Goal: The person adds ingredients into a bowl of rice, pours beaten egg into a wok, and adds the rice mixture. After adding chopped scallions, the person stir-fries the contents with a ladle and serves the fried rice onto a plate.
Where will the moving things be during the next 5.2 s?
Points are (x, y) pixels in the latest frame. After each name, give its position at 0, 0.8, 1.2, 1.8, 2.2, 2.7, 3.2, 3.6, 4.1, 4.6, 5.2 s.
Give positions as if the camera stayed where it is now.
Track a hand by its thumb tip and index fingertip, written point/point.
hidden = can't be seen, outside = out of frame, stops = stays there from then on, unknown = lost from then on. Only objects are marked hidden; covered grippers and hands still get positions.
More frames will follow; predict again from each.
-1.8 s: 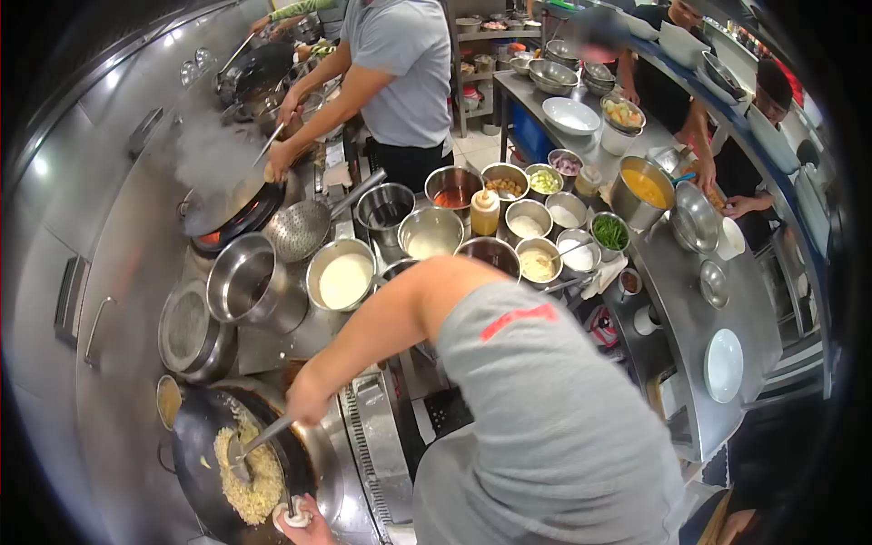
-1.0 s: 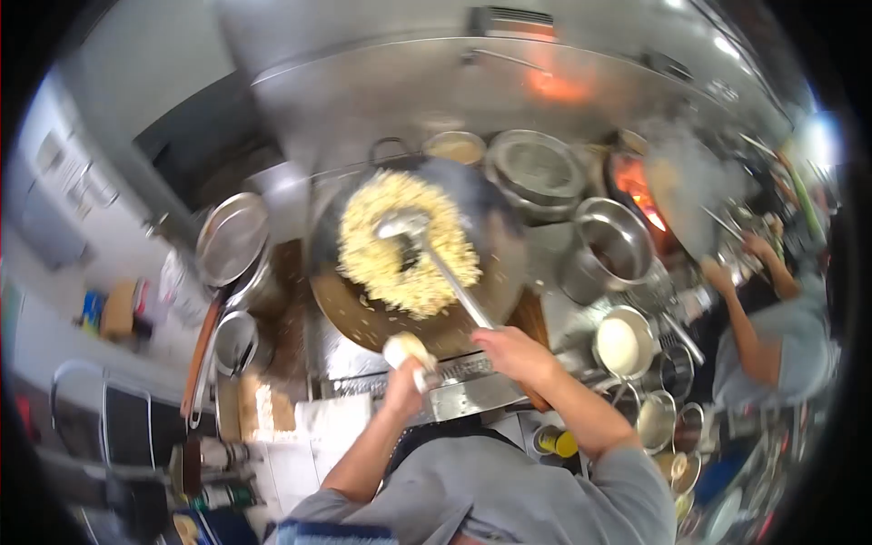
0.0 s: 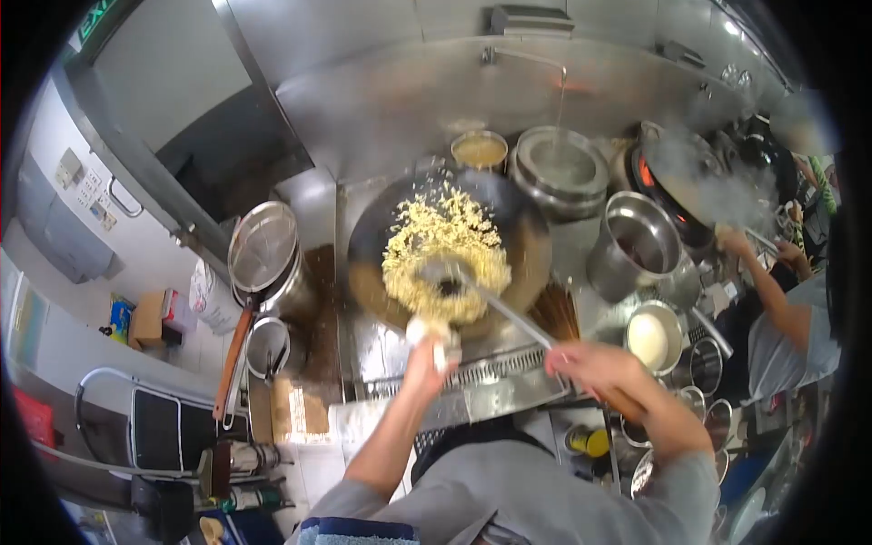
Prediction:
large black wok: (448, 255) (440, 280) (433, 246) (437, 242) (437, 238) (437, 237) (442, 251) (451, 270) (449, 248) (454, 257) (444, 257)
steel ladle with wooden handle: (525, 324) (508, 291) (474, 288) (485, 285) (477, 274) (461, 241) (508, 293) (520, 295) (508, 315) (536, 344) (523, 347)
small folded white cloth: (435, 339) (448, 378) (429, 309) (431, 311) (429, 312) (428, 311) (444, 336) (462, 372) (443, 325) (432, 334) (436, 330)
left hand: (441, 342)/(445, 334) (456, 368)/(455, 355) (434, 304)/(441, 304) (436, 308)/(446, 312) (435, 309)/(445, 312) (435, 306)/(444, 307) (449, 334)/(452, 326) (467, 356)/(471, 353) (447, 336)/(452, 334) stops
right hand: (555, 363)/(553, 371) (541, 348)/(534, 354) (499, 313)/(493, 312) (506, 312)/(502, 315) (490, 308)/(487, 312) (478, 267)/(474, 272) (529, 336)/(527, 340) (542, 340)/(536, 340) (537, 362)/(537, 369) (561, 378)/(560, 385) (560, 397)/(556, 399)

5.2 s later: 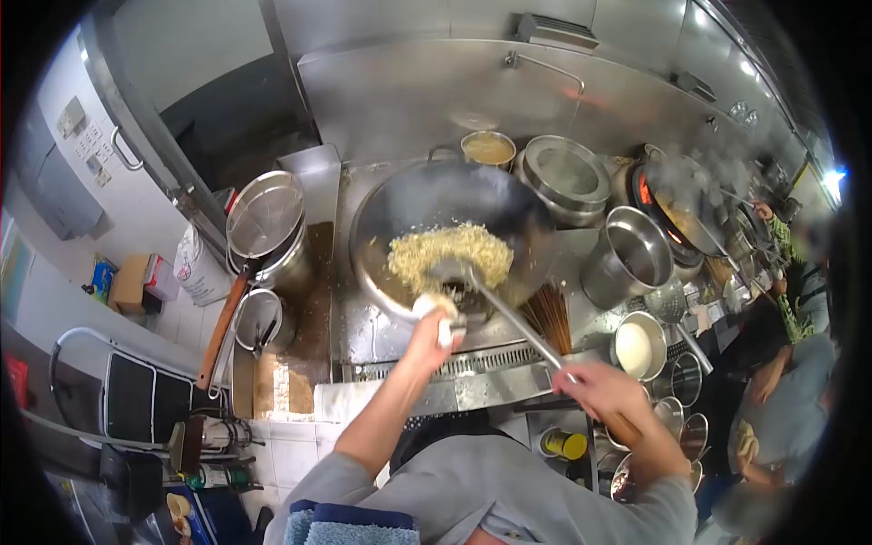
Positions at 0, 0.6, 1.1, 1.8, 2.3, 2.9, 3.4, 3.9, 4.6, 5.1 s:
large black wok: (454, 243) (440, 253) (459, 263) (470, 258) (468, 250) (515, 385) (508, 430) (492, 408) (473, 350) (475, 361)
steel ladle with wooden handle: (529, 334) (551, 334) (484, 353) (520, 340) (482, 367) (376, 491) (362, 504) outside outside (372, 474)
small folded white cloth: (439, 313) (415, 339) (416, 338) (449, 347) (407, 327) (390, 337) (429, 339) (408, 325) (388, 287) (397, 297)
left hand: (446, 319)/(450, 315) (423, 344)/(429, 337) (424, 338)/(429, 335) (457, 351)/(467, 342) (413, 335)/(425, 336) (384, 335)/(399, 349) (422, 337)/(426, 355) (400, 325)/(408, 342) (383, 289)/(393, 303) (391, 299)/(396, 311)
right hand: (562, 384)/(556, 387) (542, 397)/(560, 359) (502, 354)/(500, 371) (544, 356)/(520, 349) (488, 397)/(484, 386) (319, 493)/(360, 489) (306, 493)/(325, 501) (364, 537)/outside outside (300, 437)/(329, 478)

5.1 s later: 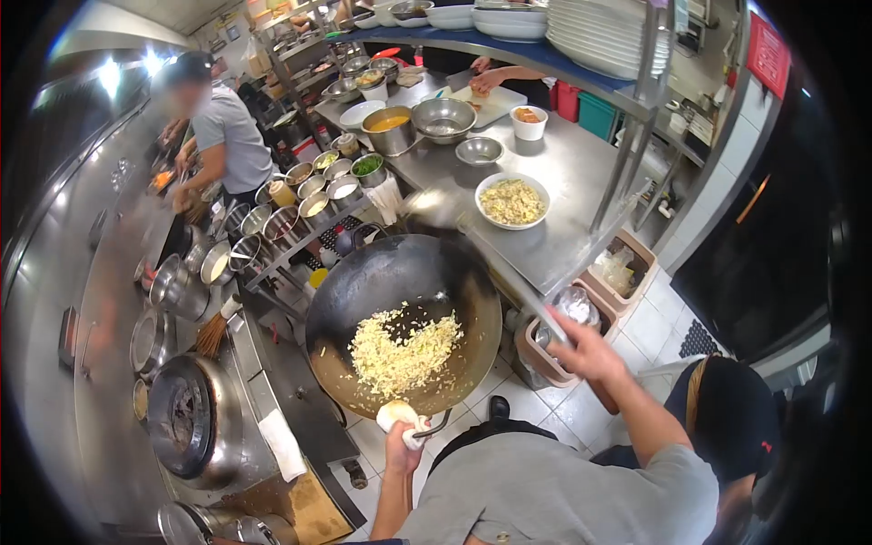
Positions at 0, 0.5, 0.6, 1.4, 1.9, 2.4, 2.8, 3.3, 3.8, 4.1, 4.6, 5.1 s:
large black wok: (403, 327) (418, 338) (402, 325) (394, 317) (378, 317) (418, 344) (426, 285) (402, 348) (393, 367) (396, 364) (409, 355) (415, 338)
steel ladle with wooden handle: (520, 289) (502, 346) (501, 329) (515, 319) (443, 351) (518, 362) (570, 246) (554, 249) (543, 252) (554, 248) (563, 230) (488, 354)
small folded white cloth: (402, 421) (407, 436) (397, 421) (416, 423) (397, 411) (406, 428) (405, 380) (392, 426) (389, 443) (390, 439) (396, 433) (407, 430)
left hand: (408, 423)/(413, 414) (411, 437)/(415, 422) (394, 409)/(403, 396) (417, 414)/(417, 391) (409, 413)/(408, 402) (411, 429)/(419, 419) (412, 385)/(422, 371) (396, 427)/(401, 417) (391, 442)/(395, 433) (392, 441)/(395, 430) (398, 435)/(404, 426) (410, 434)/(417, 423)
right hand: (554, 348)/(550, 304) (554, 389)/(535, 349) (541, 391)/(531, 345) (537, 386)/(537, 338) (474, 384)/(458, 354) (556, 379)/(540, 366) (573, 272)/(575, 244) (554, 274)/(563, 245) (551, 289)/(553, 257) (556, 280)/(563, 246) (561, 260)/(569, 232) (537, 387)/(513, 357)

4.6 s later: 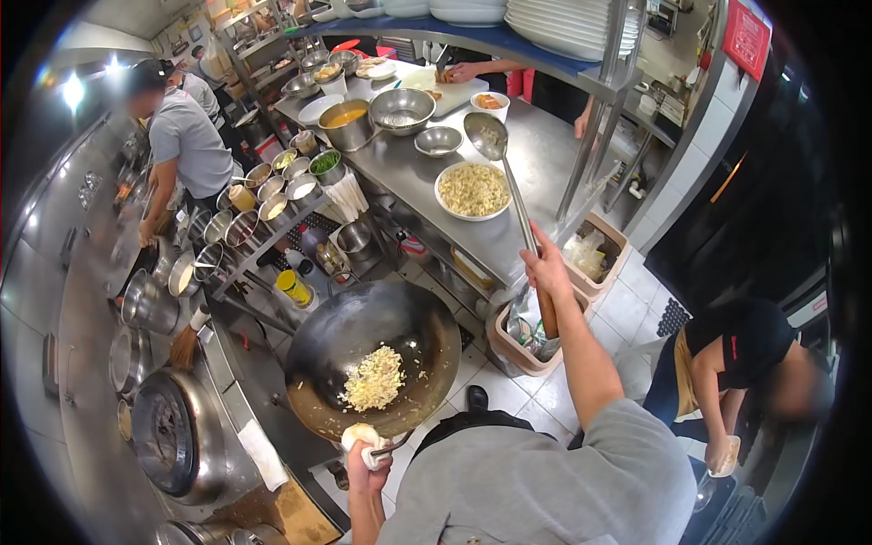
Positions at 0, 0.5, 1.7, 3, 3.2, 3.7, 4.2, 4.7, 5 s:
large black wok: (372, 361) (376, 345) (365, 363) (354, 337) (347, 304) (351, 177) (355, 143) (369, 140) (373, 141)
steel ladle with wooden handle: (525, 223) (450, 359) (421, 421) (507, 240) (511, 238) (398, 198) (412, 209) (476, 207) (447, 157)
small folded white cloth: (367, 441) (376, 438) (376, 435) (354, 422) (350, 400) (349, 274) (344, 223) (360, 218) (370, 221)
left hand: (368, 444)/(373, 433) (379, 442)/(385, 430) (386, 436)/(386, 429) (354, 419)/(359, 413) (352, 400)/(359, 391) (358, 279)/(365, 275) (351, 228)/(359, 221) (369, 223)/(375, 216) (379, 226)/(384, 218)
right hand: (524, 255)/(532, 225) (504, 390)/(476, 360) (444, 435)/(430, 418) (523, 288)/(523, 255) (528, 285)/(525, 252) (446, 237)/(432, 209) (460, 238)/(447, 216) (524, 230)/(506, 210) (489, 195)/(476, 173)

